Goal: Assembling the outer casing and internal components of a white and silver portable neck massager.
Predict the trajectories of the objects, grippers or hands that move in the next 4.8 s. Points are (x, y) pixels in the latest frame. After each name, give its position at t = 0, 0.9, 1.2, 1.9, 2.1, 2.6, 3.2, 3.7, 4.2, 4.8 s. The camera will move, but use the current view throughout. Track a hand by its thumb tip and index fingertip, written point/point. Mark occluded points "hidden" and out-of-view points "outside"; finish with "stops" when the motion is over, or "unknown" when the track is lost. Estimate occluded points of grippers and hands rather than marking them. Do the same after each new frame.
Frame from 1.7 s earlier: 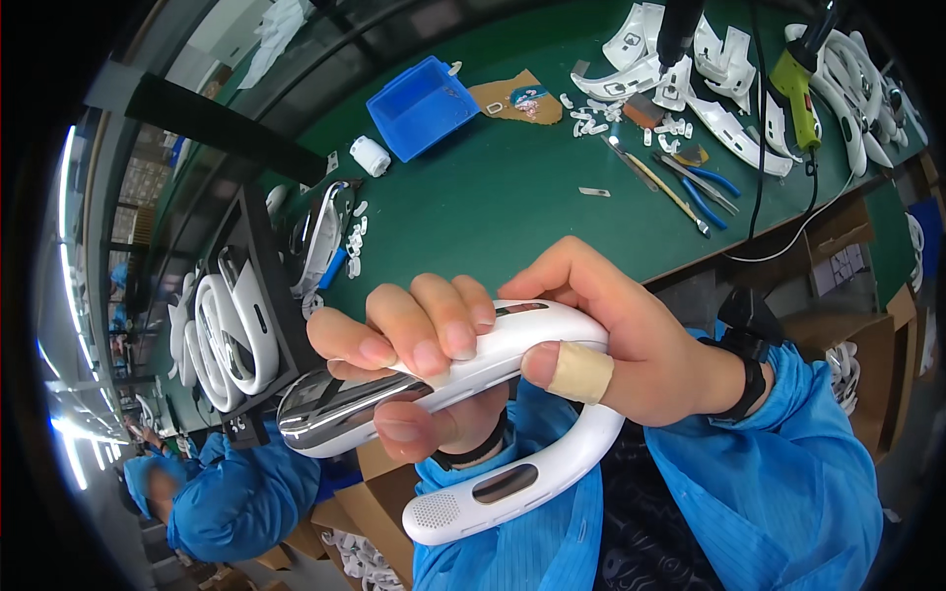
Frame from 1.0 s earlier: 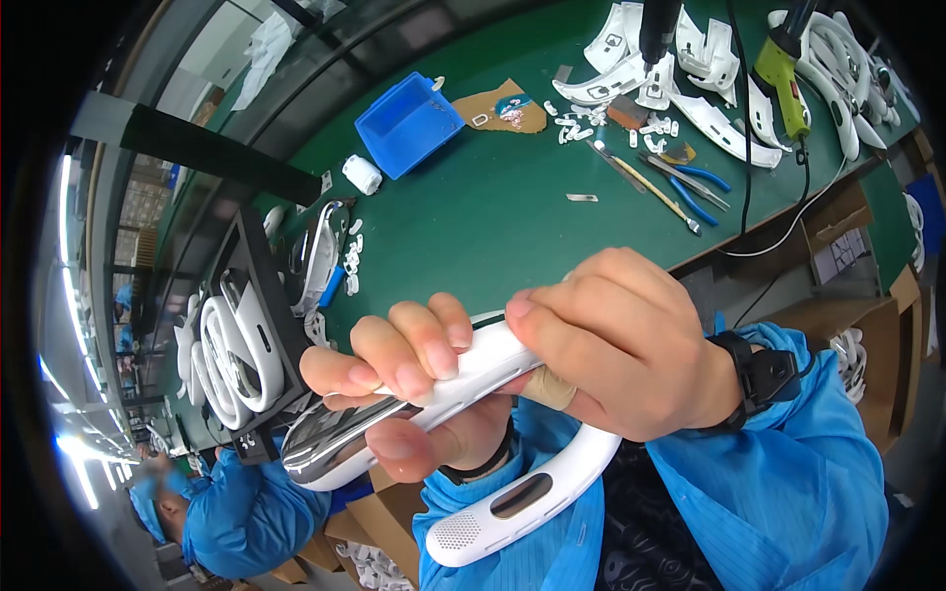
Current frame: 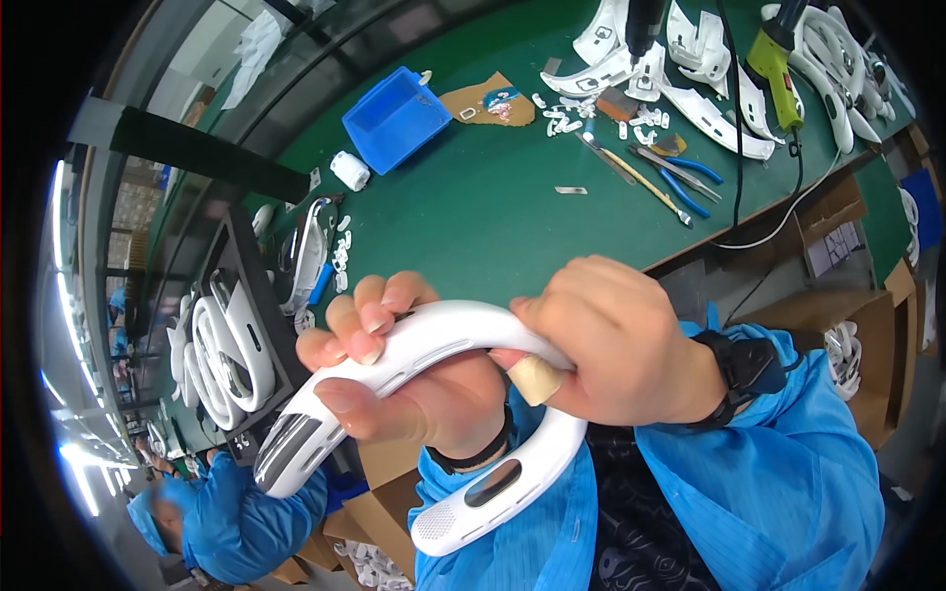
white and silver neck massager: (559, 369) (476, 361) (488, 376) (451, 386) (301, 416) (189, 464) (197, 477) hidden hidden hidden
left hand: (305, 432)/(330, 372) (322, 370)/(372, 259) (320, 380)/(369, 261) (310, 403)/(355, 276) (213, 464)/(214, 343) (179, 490)/(168, 470) (193, 499)/(183, 484) (311, 475)/(309, 467) (474, 445)/(483, 442) (482, 465)/(482, 468)
right hand: (514, 362)/(537, 326) (501, 400)/(498, 339) (508, 412)/(509, 352) (499, 407)/(471, 368) (504, 355)/(463, 319) (512, 291)/(509, 288) (513, 291)/(514, 291) (513, 285)/(511, 283) (405, 366)/(402, 359) (383, 370)/(374, 370)

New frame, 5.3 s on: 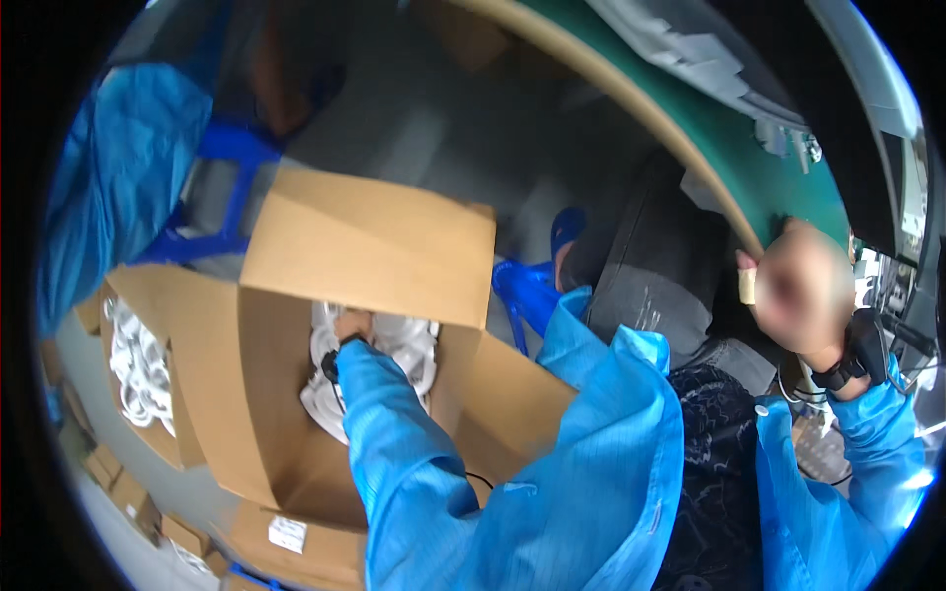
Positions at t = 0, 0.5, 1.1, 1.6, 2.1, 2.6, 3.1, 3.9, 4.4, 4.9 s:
white and silver neck massager: hidden (358, 319) outside (851, 394) (858, 407) (827, 414) (826, 426) (878, 373) (891, 279) (920, 303)
small red and white sticker: hidden hidden hidden hidden hidden hidden hidden hidden (835, 397) (855, 397)
left hand: (372, 303)/(360, 298) (368, 331)/(346, 309) outside (899, 342)/(864, 281) (920, 341)/(890, 292) (851, 450)/(876, 353) (829, 459)/(866, 384) (861, 363)/(881, 306) (870, 322)/(893, 353) (875, 329)/(922, 301)
right hand: (748, 258)/(782, 274) (757, 268)/(786, 282) (757, 422)/(773, 338) (886, 372)/(881, 322) (882, 380)/(880, 338) (855, 314)/(843, 286) (868, 303)/(845, 291) (877, 400)/(907, 357) (879, 388)/(869, 332) (894, 371)/(887, 360)

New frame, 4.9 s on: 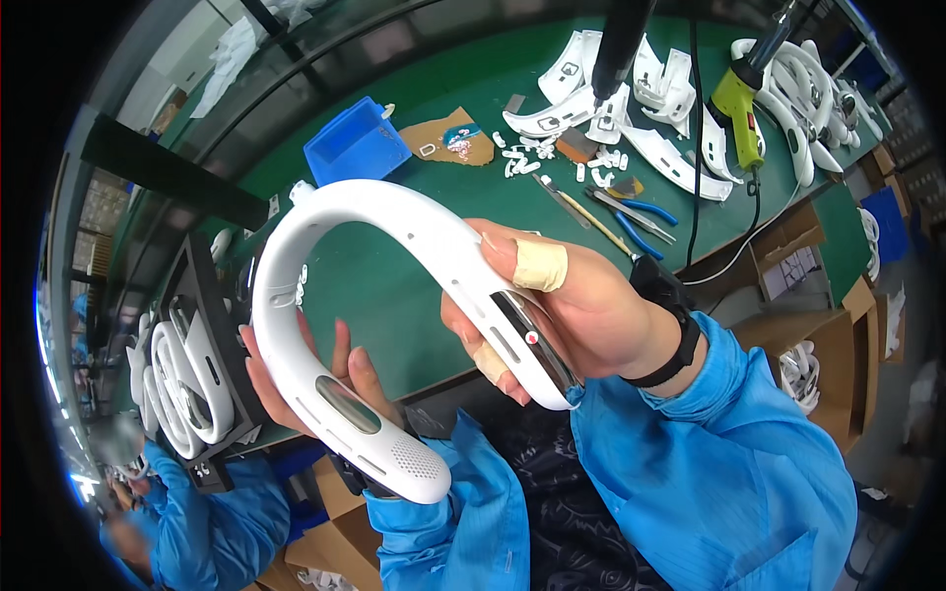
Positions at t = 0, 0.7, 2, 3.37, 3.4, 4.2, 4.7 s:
white and silver neck massager: (325, 204) (309, 219) (298, 210) (240, 247) (240, 249) (247, 252) (240, 279)
small red and white sticker: (531, 337) (532, 372) (530, 321) hidden hidden hidden hidden
left hand: (349, 349)/(254, 355) (361, 352)/(276, 335) (305, 404)/(307, 318) (315, 457)/(253, 371) (309, 456)/(254, 372) (271, 442)/(269, 359) (274, 451)/(267, 375)
right hand: (491, 228)/(438, 275) (471, 255)/(411, 277) (482, 224)/(437, 234) (496, 289)/(502, 277) (495, 291)/(501, 278) (488, 157)/(493, 144) (477, 141)/(473, 125)

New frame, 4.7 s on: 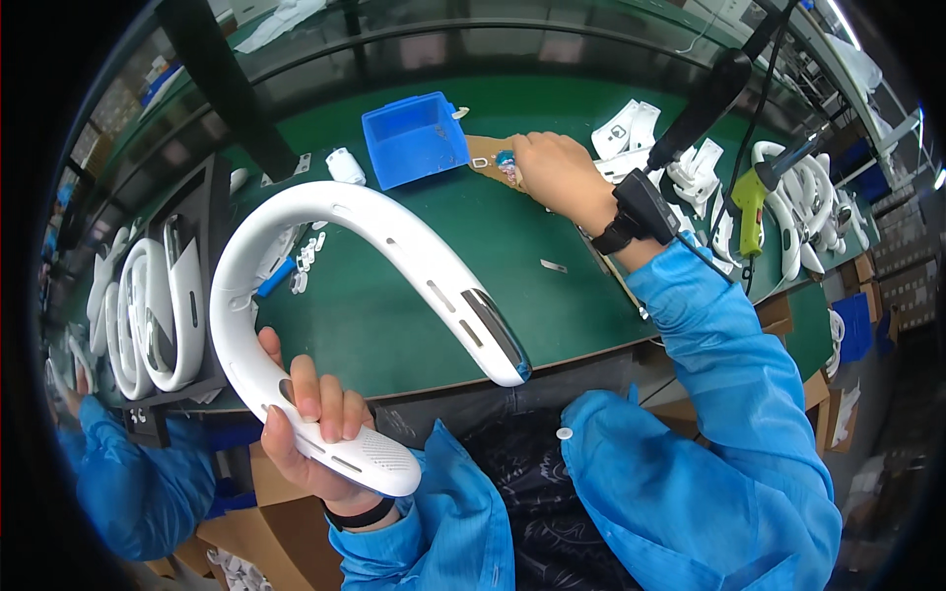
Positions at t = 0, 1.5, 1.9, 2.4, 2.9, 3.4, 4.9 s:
white and silver neck massager: (281, 210) (326, 205) (284, 221) (273, 231) (278, 230) (392, 164) (366, 225)
left hand: (263, 413)/(270, 326) (305, 420)/(293, 312) (275, 422)/(265, 326) (271, 425)/(261, 335) (270, 416)/(268, 327) (344, 385)/(353, 279) (375, 296)/(363, 264)
right hand: (525, 167)/(527, 152) (564, 270)/(522, 267) (530, 156)/(536, 141) (525, 164)/(524, 154) (537, 139)/(523, 148) (555, 323)/(538, 186) (535, 354)/(533, 218)

